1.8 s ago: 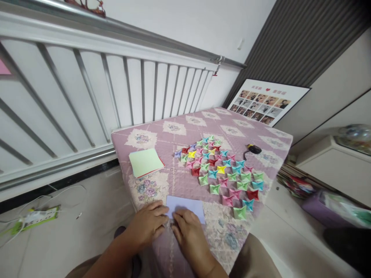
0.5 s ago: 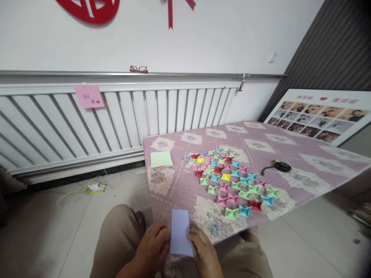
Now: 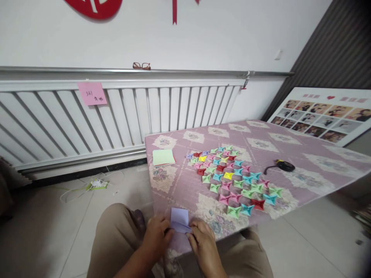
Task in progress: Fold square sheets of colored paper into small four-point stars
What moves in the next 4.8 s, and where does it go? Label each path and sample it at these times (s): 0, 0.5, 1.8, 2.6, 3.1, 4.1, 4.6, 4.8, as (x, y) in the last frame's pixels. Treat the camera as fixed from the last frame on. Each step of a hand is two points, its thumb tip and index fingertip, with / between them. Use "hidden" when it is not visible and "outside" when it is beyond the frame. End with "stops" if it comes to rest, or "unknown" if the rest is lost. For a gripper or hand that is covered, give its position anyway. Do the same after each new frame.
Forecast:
left hand: (170, 230)/(170, 233) (171, 222)/(169, 228) (172, 220)/(169, 223) (178, 236)/(182, 230) (164, 234)/(172, 230) (164, 234)/(173, 230) (163, 229)/(170, 215) (174, 234)/(178, 236)
right hand: (190, 233)/(187, 233) (189, 222)/(189, 229) (188, 221)/(191, 229) (188, 242)/(182, 232) (190, 242)/(188, 231) (185, 217)/(186, 208) (192, 230)/(189, 230) (189, 238)/(185, 234)

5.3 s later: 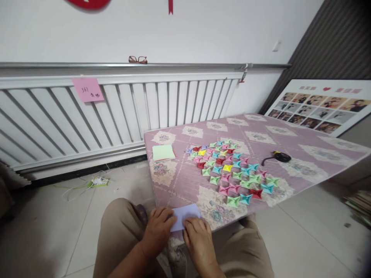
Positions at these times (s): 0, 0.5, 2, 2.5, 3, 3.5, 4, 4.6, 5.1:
lavender origami paper: (185, 216) (186, 216) (184, 212) (184, 212) (188, 212) (187, 214) (186, 215) (183, 214) (184, 208)
left hand: (172, 220)/(177, 219) (170, 223)/(176, 221) (169, 212)/(167, 215) (170, 211)/(169, 211) (177, 221)/(178, 219) (163, 225)/(172, 219) (158, 222)/(167, 217) (155, 223)/(166, 220) (156, 219)/(162, 211)
right hand: (187, 227)/(182, 224) (184, 228)/(181, 229) (184, 217)/(187, 225) (185, 217)/(188, 224) (184, 227)/(179, 218) (180, 235)/(178, 223) (190, 237)/(186, 229) (189, 226)/(187, 227) (195, 208)/(196, 218)

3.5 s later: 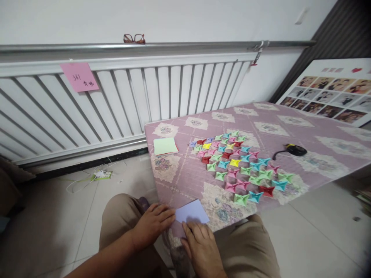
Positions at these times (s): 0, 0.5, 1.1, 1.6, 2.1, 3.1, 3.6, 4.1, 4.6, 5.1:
left hand: (165, 224)/(175, 218) (160, 220)/(170, 215) (157, 221)/(169, 218) (158, 219)/(164, 211) (188, 222)/(191, 217) (178, 212)/(177, 214) (179, 207)/(175, 210) (179, 206)/(175, 208) (179, 207)/(180, 204) (183, 217)/(190, 212)
right hand: (183, 235)/(182, 223) (194, 239)/(190, 229) (193, 225)/(191, 227) (201, 210)/(202, 220) (197, 213)/(198, 222) (196, 220)/(196, 225) (196, 216)/(198, 223) (195, 215)/(198, 222) (195, 216)/(197, 218) (191, 226)/(188, 218)

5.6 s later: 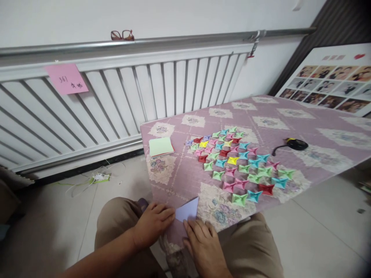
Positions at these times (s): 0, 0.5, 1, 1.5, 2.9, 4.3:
lavender origami paper: (187, 211) (186, 212) (187, 212) (182, 214) (188, 250) (190, 254)
left hand: (170, 223)/(175, 216) (161, 219)/(169, 214) (191, 235)/(191, 220) (193, 250)/(194, 226) (195, 261)/(194, 269) (190, 260)/(194, 265)
right hand: (182, 233)/(182, 221) (194, 237)/(190, 227) (198, 239)/(191, 230) (188, 210)/(183, 201) (200, 258)/(194, 247) outside/(188, 274)

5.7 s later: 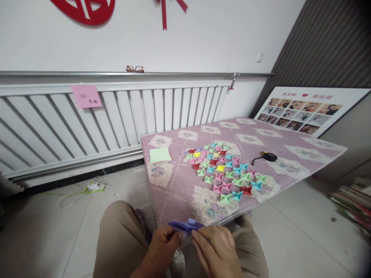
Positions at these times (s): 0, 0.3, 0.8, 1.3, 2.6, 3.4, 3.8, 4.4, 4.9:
lavender origami paper: (187, 226) (186, 231) (187, 231) (187, 231) (193, 243) (200, 263) (201, 253) (194, 248) (196, 245)
left hand: (182, 232)/(185, 240) (180, 232)/(185, 238) (181, 235)/(183, 244) (181, 233)/(179, 241) (192, 251)/(192, 219) (193, 275)/(200, 250) (195, 273)/(190, 262) (186, 265)/(191, 261) (192, 256)/(200, 254)
right hand: (198, 238)/(192, 232) (192, 238)/(190, 235) (193, 235)/(194, 235) (189, 242)/(191, 247) (194, 259)/(193, 264) (204, 276)/(204, 274) (210, 262)/(198, 260) (204, 250)/(191, 245) (206, 247)/(190, 242)

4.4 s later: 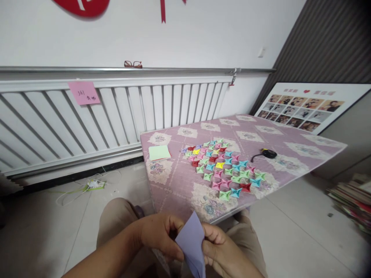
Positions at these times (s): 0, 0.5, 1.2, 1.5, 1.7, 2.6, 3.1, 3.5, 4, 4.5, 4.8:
lavender origami paper: (192, 244) (195, 241) (193, 240) (192, 231) (189, 221) (187, 208) (184, 208) stops
left hand: (183, 262)/(189, 257) (190, 253)/(198, 250) (186, 252)/(197, 253) (186, 236)/(187, 231) (184, 225)/(179, 218) (182, 214)/(187, 208) (187, 225)/(190, 216) (187, 226)/(190, 217) (185, 228)/(186, 219) (185, 231)/(186, 220) (186, 233)/(187, 221)
right hand: (202, 246)/(190, 241) (204, 244)/(188, 238) (201, 243)/(191, 241) (199, 233)/(191, 234) (194, 222)/(193, 226) (191, 213)/(191, 213) (192, 211)/(191, 211) (190, 208)/(193, 212) (189, 207)/(192, 211) (190, 205)/(194, 208) (191, 214)/(186, 207)

